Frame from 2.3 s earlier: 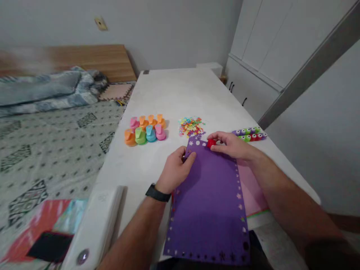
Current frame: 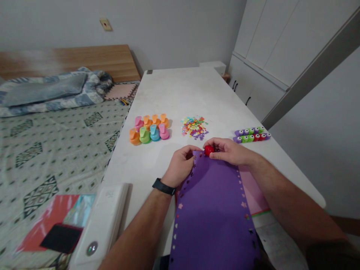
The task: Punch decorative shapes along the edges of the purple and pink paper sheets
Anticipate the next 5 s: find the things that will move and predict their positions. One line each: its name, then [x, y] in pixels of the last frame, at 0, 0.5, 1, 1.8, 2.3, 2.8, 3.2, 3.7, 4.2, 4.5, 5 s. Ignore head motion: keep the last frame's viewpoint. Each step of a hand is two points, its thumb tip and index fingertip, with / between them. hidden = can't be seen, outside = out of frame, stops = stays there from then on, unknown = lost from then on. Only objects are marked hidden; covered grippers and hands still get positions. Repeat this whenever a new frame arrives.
left hand: [203, 156]/[202, 153] [204, 155]/[202, 153] [204, 157]/[204, 156] [206, 158]/[205, 156] [203, 154]/[201, 152] [190, 137]/[195, 138] [204, 156]/[204, 162] stops
right hand: [210, 158]/[205, 151] [211, 157]/[205, 149] [209, 156]/[204, 153] [209, 154]/[207, 154] [209, 153]/[207, 153] [209, 152]/[209, 153] [209, 150]/[208, 149] [212, 156]/[207, 145] stops

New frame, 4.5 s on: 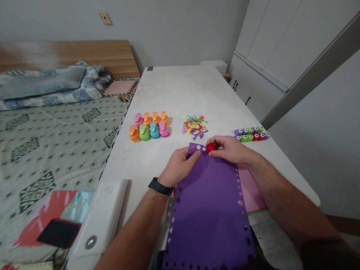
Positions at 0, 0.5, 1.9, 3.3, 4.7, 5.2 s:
small red craft punch: [211, 148] [212, 147] [207, 148] [208, 145] [212, 140] [213, 138]
right hand: [209, 155]/[207, 149] [209, 154]/[207, 150] [205, 155]/[204, 150] [207, 149]/[203, 144] [210, 142]/[207, 137] [211, 140]/[206, 137]

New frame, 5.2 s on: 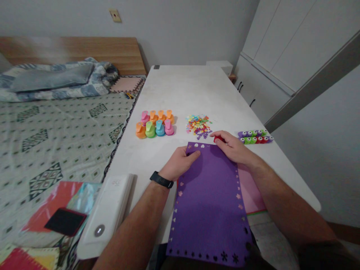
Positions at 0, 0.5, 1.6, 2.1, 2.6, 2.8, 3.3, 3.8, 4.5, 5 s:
purple paper sheet with punched edges: [209, 196] [209, 196] [208, 201] stops
small red craft punch: [218, 139] [221, 145] [218, 149] stops
left hand: [203, 153]/[205, 156] [204, 152]/[205, 157] [206, 156]/[207, 151] [205, 154]/[206, 152] [209, 155]/[208, 151] stops
right hand: [216, 141]/[211, 137] [214, 146]/[212, 147] [210, 150]/[208, 151] [210, 150]/[208, 151] [210, 150]/[208, 151] [210, 150]/[208, 151] [211, 153]/[209, 152] [210, 154]/[209, 152] [210, 154]/[210, 154] [210, 154]/[207, 151]

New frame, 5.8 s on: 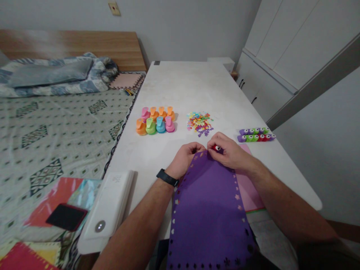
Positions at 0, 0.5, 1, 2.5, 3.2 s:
purple paper sheet with punched edges: [208, 200] [210, 198] [210, 198] [209, 188] [209, 188]
small red craft punch: [217, 149] [219, 146] [219, 146] [220, 134] [219, 136]
left hand: [210, 152]/[205, 155] [202, 135]/[200, 136] [202, 131]/[198, 133] [198, 146]/[198, 150] [200, 145]/[197, 150]
right hand: [211, 151]/[209, 152] [213, 150]/[211, 150] [213, 150]/[212, 150] [216, 139]/[214, 128] [216, 141]/[212, 131]

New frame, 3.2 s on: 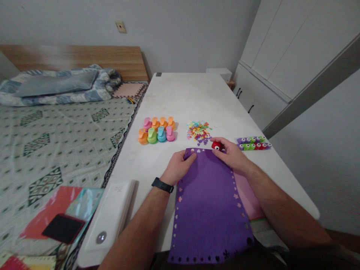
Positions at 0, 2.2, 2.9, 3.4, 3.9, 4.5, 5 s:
small red craft punch: [217, 146] [146, 148] [138, 149] stops
right hand: [214, 151]/[211, 140] [142, 150]/[148, 150] [135, 152]/[139, 148] [135, 151]/[140, 147] [135, 147]/[139, 143] [224, 132]/[225, 128] [243, 139]/[243, 136]

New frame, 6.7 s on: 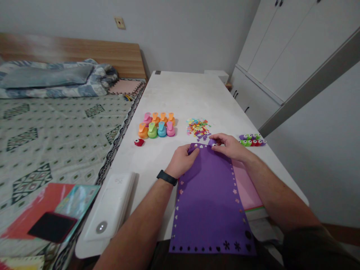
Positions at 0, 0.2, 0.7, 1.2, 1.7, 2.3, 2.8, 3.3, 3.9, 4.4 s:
small purple craft punch: [213, 143] [212, 145] [211, 146] [211, 146] [211, 147] [212, 147] [212, 145] [215, 139] [211, 135] [210, 134]
right hand: [213, 148]/[209, 138] [213, 149]/[209, 139] [212, 152]/[206, 144] [211, 152]/[206, 144] [211, 153]/[207, 146] [211, 153]/[208, 148] [211, 150]/[207, 144] [217, 135]/[212, 136] [211, 131]/[209, 134] [211, 131]/[209, 134]

